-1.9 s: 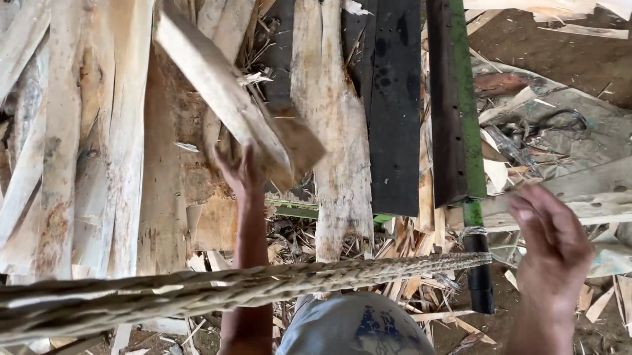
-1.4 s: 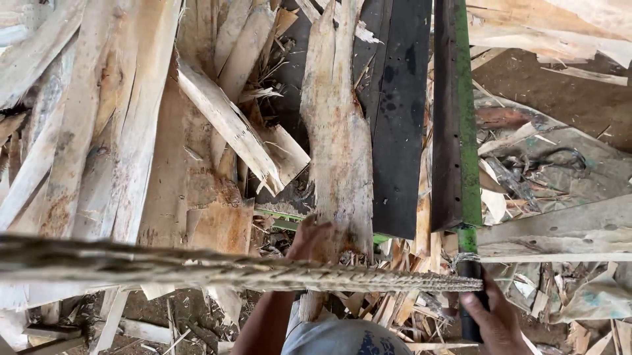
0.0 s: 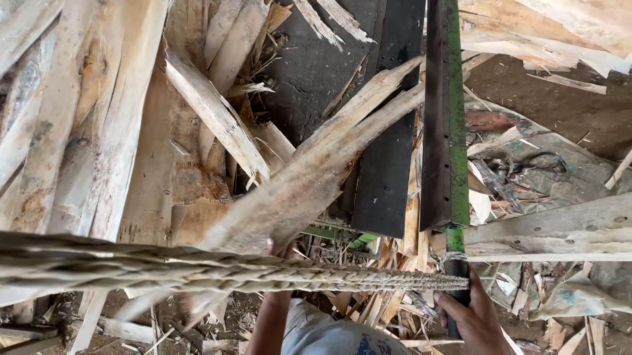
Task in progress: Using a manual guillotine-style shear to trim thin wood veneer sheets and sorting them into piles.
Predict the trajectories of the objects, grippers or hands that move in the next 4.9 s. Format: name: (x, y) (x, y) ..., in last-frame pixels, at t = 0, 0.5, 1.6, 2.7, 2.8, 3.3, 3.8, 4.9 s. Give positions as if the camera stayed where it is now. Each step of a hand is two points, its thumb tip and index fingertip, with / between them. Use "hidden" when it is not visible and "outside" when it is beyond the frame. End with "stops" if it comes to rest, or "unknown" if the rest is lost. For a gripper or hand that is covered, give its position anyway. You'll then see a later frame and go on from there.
green shear blade arm with black handle: (447, 148) (446, 148) (434, 149) (441, 142) (442, 144) (440, 141) (448, 140) (439, 141)
long flat veneer sheet with split end: (291, 192) (250, 159) (257, 136) (312, 149) (315, 152) (313, 147) (368, 133) (375, 156)
left hand: (247, 195)/(248, 188) (208, 182)/(210, 181) (234, 149)/(230, 154) (330, 196)/(317, 174) (315, 212)/(300, 180) (283, 207)/(291, 193) (323, 179)/(327, 177) (346, 195)/(342, 180)
right hand: (435, 292)/(452, 263) (435, 289)/(451, 260) (445, 289)/(444, 266) (432, 290)/(444, 276) (432, 290)/(444, 281) (429, 287)/(443, 278) (434, 282)/(447, 273) (431, 280)/(446, 271)

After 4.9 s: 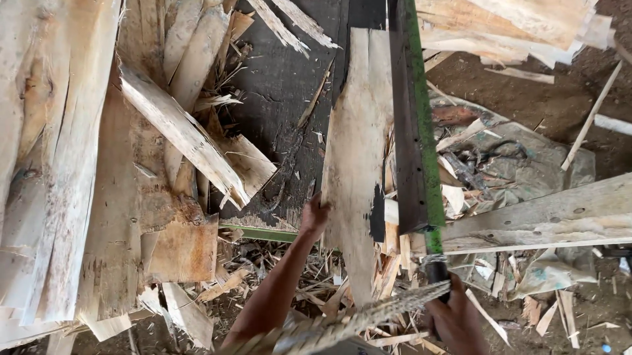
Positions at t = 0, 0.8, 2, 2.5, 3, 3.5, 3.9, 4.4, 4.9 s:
green shear blade arm with black handle: (419, 148) (406, 141) (402, 148) (417, 144) (422, 147) (424, 142) (428, 145) (427, 150) (422, 148)
long flat veneer sheet with split end: (355, 163) (354, 162) (358, 164) (349, 173) (340, 168) (328, 170) (316, 164) (349, 165) (346, 166)
left hand: (330, 205)/(325, 189) (329, 208)/(331, 192) (334, 224)/(325, 209) (322, 236)/(311, 221) (313, 223)/(303, 209) (307, 231)/(305, 219) (318, 218)/(316, 200) (337, 228)/(317, 206) (331, 243)/(320, 219)
right hand: (423, 289)/(436, 277) (411, 290)/(423, 274) (395, 284)/(404, 274) (418, 283)/(428, 274) (424, 288)/(437, 277) (418, 280)/(427, 271) (431, 283)/(447, 265) (424, 283)/(435, 275) (422, 283)/(433, 272)

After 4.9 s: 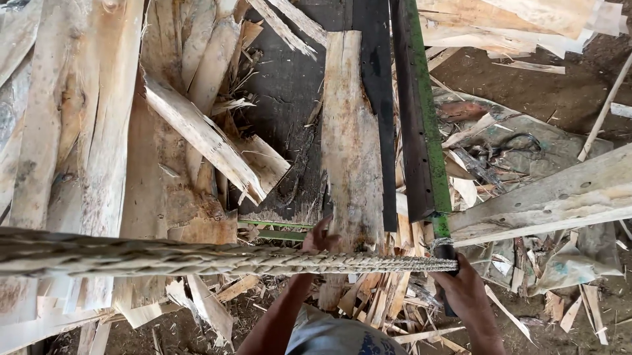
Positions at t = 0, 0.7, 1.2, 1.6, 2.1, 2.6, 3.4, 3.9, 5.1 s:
long flat veneer sheet with split end: (353, 163) (378, 165) (348, 161) (266, 163) (269, 159) (265, 169) (246, 169) (298, 148) (368, 124)
left hand: (341, 237)/(330, 215) (345, 187)/(350, 194) (334, 159)/(331, 155) (279, 169)/(275, 172) (291, 170)/(286, 174) (286, 192)/(286, 189) (289, 183)/(281, 187) (304, 188)/(300, 181) (367, 198)/(363, 191)
right hand: (429, 267)/(440, 257) (392, 293)/(387, 275) (402, 292)/(402, 277) (441, 242)/(445, 231) (421, 269)/(436, 239) (445, 262)/(454, 234) (431, 266)/(434, 257) (379, 282)/(397, 251) (434, 270)/(443, 250)

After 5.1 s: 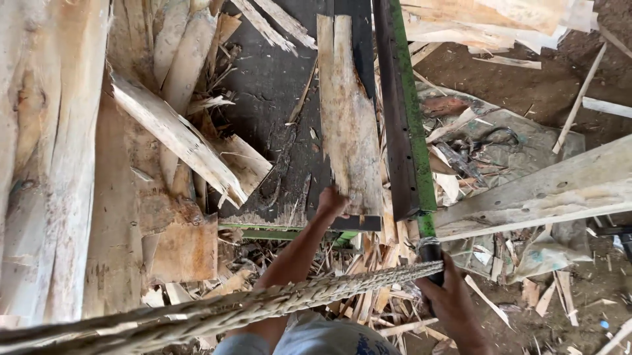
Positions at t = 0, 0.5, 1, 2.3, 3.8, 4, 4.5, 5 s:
green shear blade arm with black handle: (408, 133) (401, 135) (402, 137) (405, 143) (411, 144) (408, 146) (401, 144) (400, 146)
long flat veneer sheet with split end: (350, 123) (356, 115) (353, 114) (350, 114) (353, 129) (347, 136) (347, 132) (350, 130)
left hand: (349, 200)/(344, 192) (351, 195)/(350, 185) (353, 189)/(348, 182) (345, 197)/(343, 192) (319, 213)/(324, 202) (323, 218)/(323, 206) (327, 220)/(320, 196) (325, 209)/(320, 190)
right hand: (414, 277)/(424, 255) (410, 278)/(422, 258) (418, 282)/(429, 255) (410, 281)/(422, 263) (405, 285)/(415, 274) (406, 281)/(416, 268) (404, 277)/(415, 261) (404, 278)/(414, 262)

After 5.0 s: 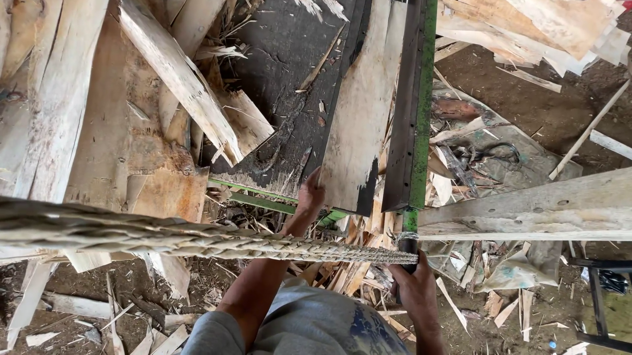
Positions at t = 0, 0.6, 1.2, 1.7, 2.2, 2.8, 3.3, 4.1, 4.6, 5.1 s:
green shear blade arm with black handle: (413, 128) (411, 132) (411, 130) (409, 128) (437, 159) stops
long flat veneer sheet with split end: (361, 110) (360, 109) (360, 106) (359, 108) (229, 75) outside hidden hidden hidden hidden
curled tapered veneer piece: (190, 89) (190, 89) (190, 89) (190, 89) (190, 89) (190, 89) (190, 89) (191, 137) (221, 230) (247, 258)
left hand: (322, 186)/(320, 166) (322, 187)/(317, 170) (324, 183)/(321, 172) (331, 183)/(328, 175) (259, 207)/(262, 202) outside (109, 253)/(94, 235) (173, 259)/(180, 239) (231, 234)/(242, 233) (227, 232)/(239, 234)

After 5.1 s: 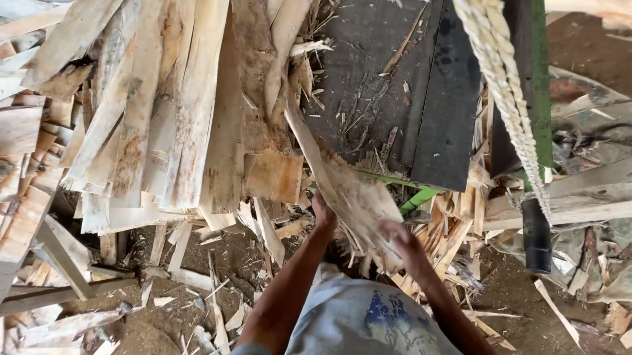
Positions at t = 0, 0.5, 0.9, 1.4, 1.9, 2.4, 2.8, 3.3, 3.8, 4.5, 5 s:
green shear blade arm with black handle: (528, 99) (528, 99) (528, 99) (528, 99) (528, 99) (528, 99) (550, 83) (540, 80) (507, 111) (526, 93) (522, 97)
curled tapered veneer piece: (351, 197) (392, 180) (446, 201) (462, 159) (433, 188) (489, 168) (473, 140) (477, 115) (472, 119) (435, 127) (434, 119)
left hand: (322, 187)/(332, 190) (371, 170)/(377, 169) (342, 166)/(341, 161) (396, 199)/(406, 205) (372, 220)/(374, 216) (427, 198)/(422, 186) (434, 163)/(432, 150) (442, 142)/(444, 138) (439, 145)/(440, 138) (396, 121)/(384, 105) (393, 135)/(373, 117)
right hand: (385, 235)/(384, 225) (425, 236)/(426, 228) (455, 242)/(453, 240) (454, 226)/(454, 213) (458, 211)/(442, 211) (523, 207)/(519, 198) (573, 208)/(555, 189) (538, 214)/(562, 177) (488, 234)/(504, 219) (521, 225)/(536, 209) (523, 234)/(538, 203)

